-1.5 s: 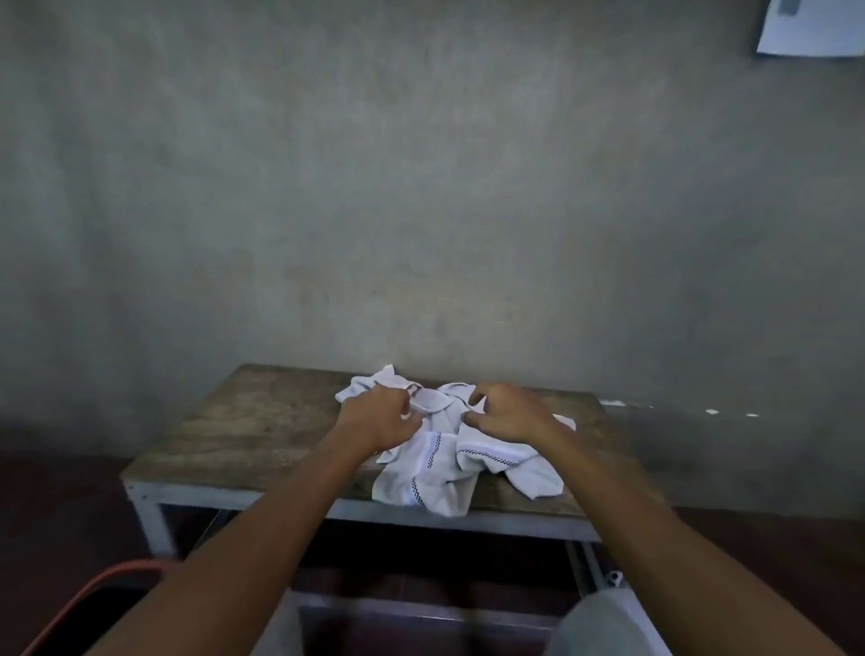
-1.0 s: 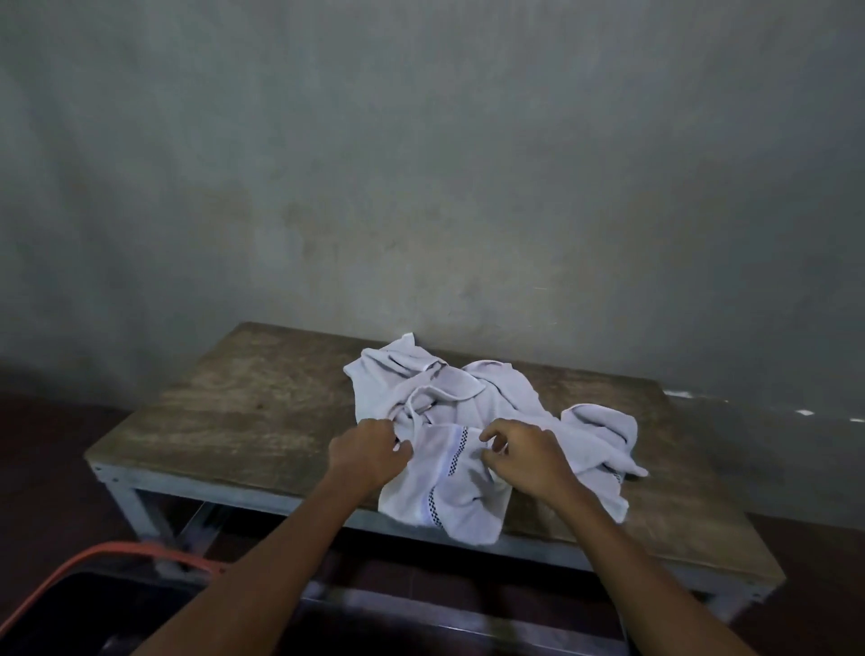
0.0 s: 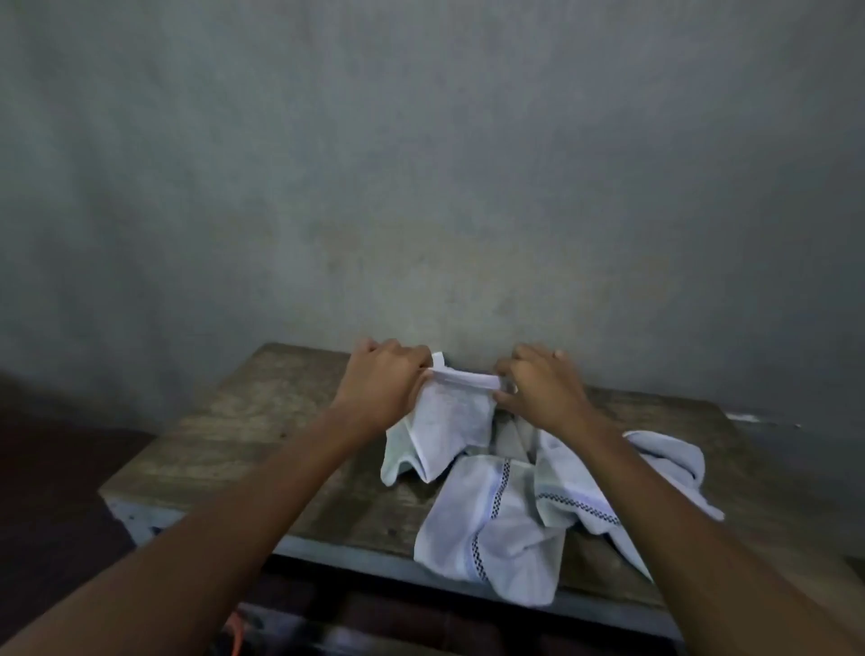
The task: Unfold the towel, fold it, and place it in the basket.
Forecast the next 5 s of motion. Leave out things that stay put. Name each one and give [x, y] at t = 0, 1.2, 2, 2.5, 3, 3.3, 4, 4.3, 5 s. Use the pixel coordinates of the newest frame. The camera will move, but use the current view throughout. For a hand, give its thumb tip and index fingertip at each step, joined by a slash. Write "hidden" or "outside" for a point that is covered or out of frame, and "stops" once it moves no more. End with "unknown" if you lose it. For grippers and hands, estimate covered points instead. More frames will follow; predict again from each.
white towel with checkered stripe: [453, 413] [518, 215] [556, 211] [510, 297] [500, 433] [491, 454] [490, 464] [491, 461] [492, 450]
left hand: [430, 358]/[422, 361] outside outside [374, 2]/[375, 10] [390, 338]/[389, 341] [381, 471]/[382, 468] [384, 543]/[392, 518] [375, 517]/[377, 515] [382, 480]/[378, 473]
right hand: [498, 381]/[500, 365] outside outside [702, 34]/[710, 31] [625, 337]/[626, 342] [606, 482]/[601, 483] [583, 573]/[584, 519] [597, 536]/[589, 518] [610, 504]/[623, 504]

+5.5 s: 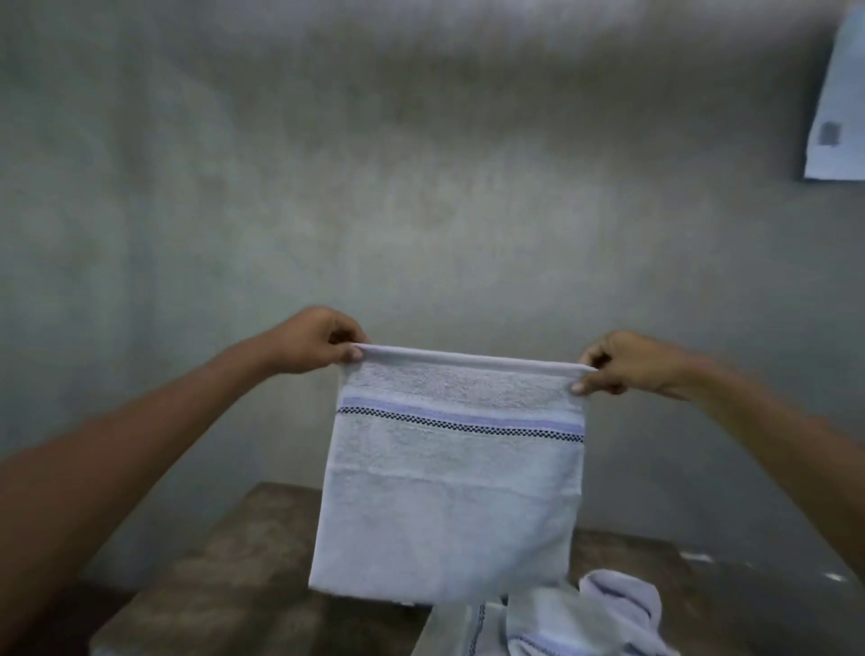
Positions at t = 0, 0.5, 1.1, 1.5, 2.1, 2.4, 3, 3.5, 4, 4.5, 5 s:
white towel with checkered stripe: [456, 473] [435, 495] [385, 537] [358, 477] outside outside outside [368, 534] [350, 442] [348, 538] [332, 533]
left hand: [358, 355]/[362, 355] [323, 358]/[329, 352] [273, 413]/[272, 411] [253, 415]/[257, 413] [269, 646]/[271, 643] [278, 633]/[279, 637] [286, 627]/[288, 621] [266, 511]/[267, 503] [241, 402]/[237, 397] [243, 498]/[245, 496] [233, 546]/[231, 540]
right hand: [572, 396]/[587, 391] [573, 370]/[573, 371] [501, 398]/[497, 409] [466, 399]/[465, 405] [493, 602]/[491, 609] [469, 586]/[470, 597] [450, 579]/[454, 583] [471, 513]/[471, 504] [463, 400]/[461, 400] [447, 482]/[447, 494] [425, 520]/[422, 519]

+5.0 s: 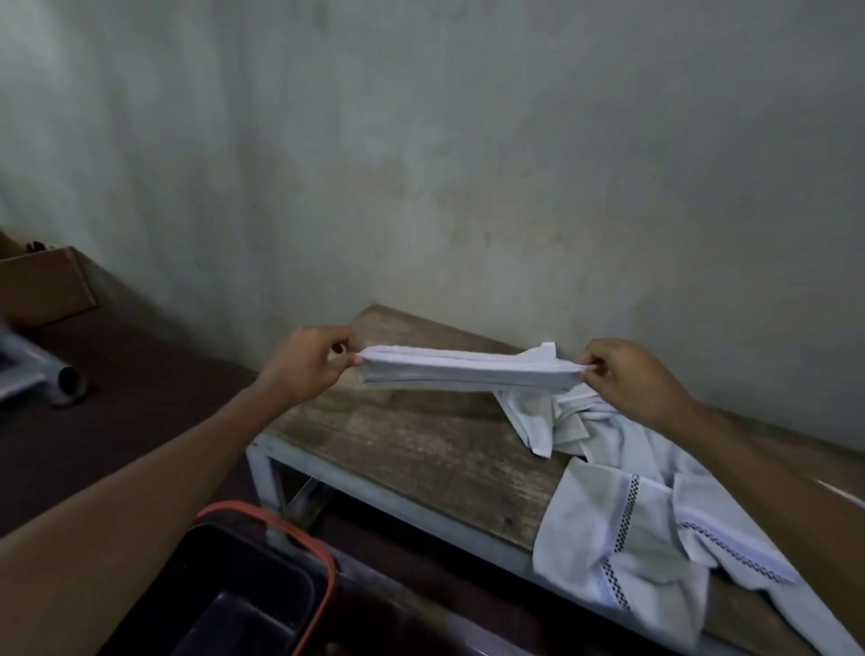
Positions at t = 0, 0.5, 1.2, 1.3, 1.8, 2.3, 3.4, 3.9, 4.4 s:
white towel with checkered stripe: [470, 369] [462, 464] [469, 465] [471, 465] [458, 461] [457, 461] [414, 449] [398, 457] [447, 467]
left hand: [359, 360]/[357, 354] [354, 491]/[361, 469] [413, 447]/[396, 409] [401, 443]/[384, 408] [542, 511]/[537, 494] [562, 522]/[576, 508] [368, 445]/[356, 448] [343, 446]/[327, 453] [408, 411]/[407, 410]
right hand: [588, 376]/[585, 374] [564, 519]/[569, 521] [522, 460]/[547, 421] [532, 463]/[554, 425] [569, 433]/[557, 440] [561, 432]/[566, 432] [401, 390]/[406, 395] [391, 412]/[384, 400] [481, 423]/[485, 417]

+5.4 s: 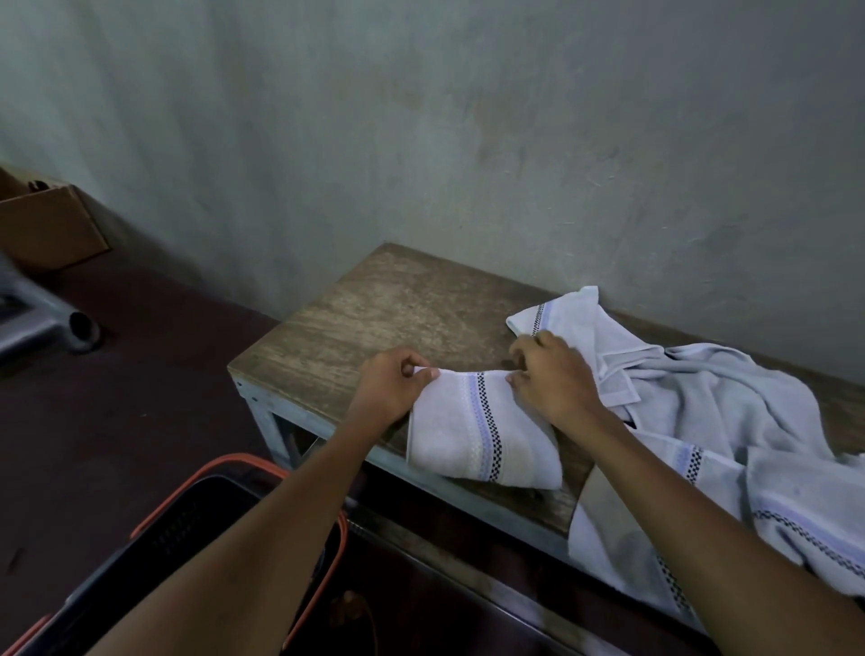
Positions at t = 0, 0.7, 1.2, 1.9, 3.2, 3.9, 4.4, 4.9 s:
white towel with checkered stripe: [482, 427] [474, 432] [472, 429] [473, 430] [479, 429] [483, 429] [489, 428] [441, 394]
left hand: [432, 370]/[424, 371] [417, 452]/[430, 441] [446, 480]/[442, 454] [439, 480]/[427, 470] [439, 465]/[439, 481] [436, 484]/[441, 488] [460, 408]/[456, 392] [460, 384]/[455, 347]
right hand: [512, 366]/[513, 358] [439, 405]/[438, 374] [458, 384]/[454, 369] [455, 385]/[456, 372] [433, 390]/[435, 358] [437, 410]/[441, 373] [546, 356]/[534, 355] [493, 431]/[494, 427]

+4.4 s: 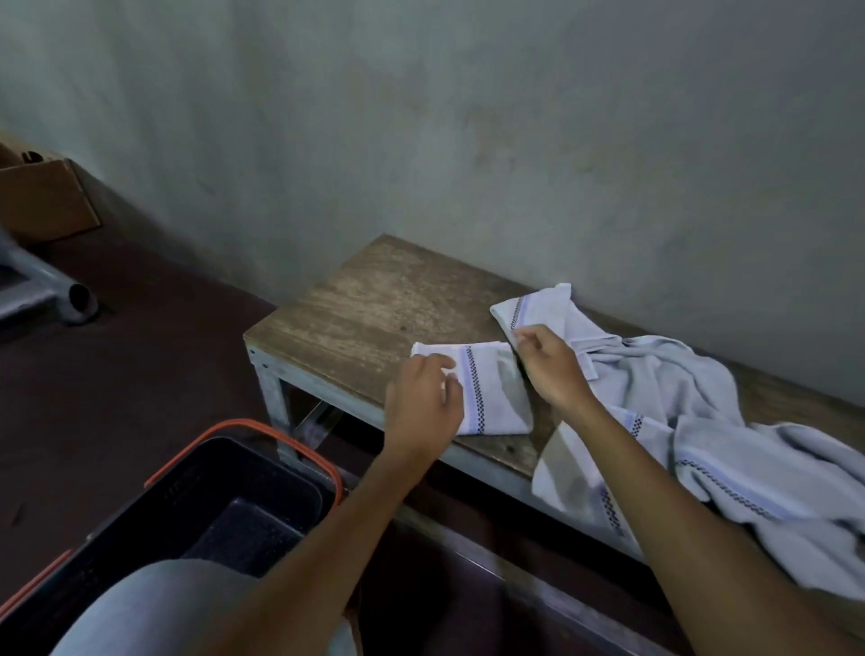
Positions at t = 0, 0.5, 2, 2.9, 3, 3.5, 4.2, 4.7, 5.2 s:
white towel with checkered stripe: [473, 388] [432, 365] [423, 370] [422, 370] [420, 371] [419, 370] [421, 373] [412, 361] [325, 384]
left hand: [451, 370]/[447, 360] [448, 358]/[445, 328] [457, 350]/[452, 324] [411, 350]/[401, 325] [411, 351]/[401, 323] [407, 357]/[393, 325] [386, 352]/[381, 354] [360, 331]/[351, 333] [196, 330]/[218, 355]
right hand: [521, 334]/[512, 335] [475, 395]/[476, 393] [463, 405]/[477, 414] [428, 347]/[443, 331] [428, 354]/[447, 332] [428, 355]/[444, 331] [450, 356]/[461, 352] [441, 328]/[448, 339] [399, 313]/[410, 312]

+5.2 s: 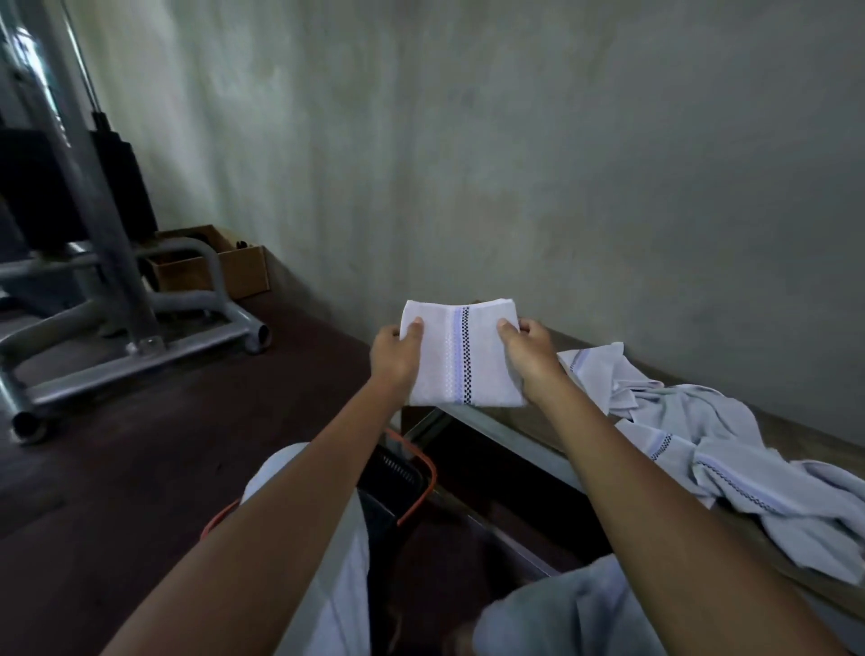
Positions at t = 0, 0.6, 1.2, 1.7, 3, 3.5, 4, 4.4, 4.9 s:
white towel with checkered stripe: [462, 353] [323, 484] [322, 571] [314, 570] hidden hidden [369, 507] [369, 507] hidden
white towel with checkered stripe: [660, 457] [660, 457] [660, 457] [660, 457] [660, 457] [660, 457] [648, 464] [647, 466] [640, 479]
left hand: [416, 319]/[414, 337] [277, 480]/[277, 486] [285, 573]/[283, 592] [306, 566]/[278, 566] [497, 406]/[482, 393] [610, 459]/[600, 443] [616, 491]/[615, 462] [621, 447]/[616, 453] [641, 430]/[640, 422]
right hand: [501, 320]/[505, 324] [342, 449]/[344, 447] [328, 537]/[329, 535] [332, 557]/[316, 525] [529, 406]/[536, 409] [693, 487]/[696, 485] [657, 488]/[667, 478] [670, 447]/[675, 460] [682, 435]/[682, 440]

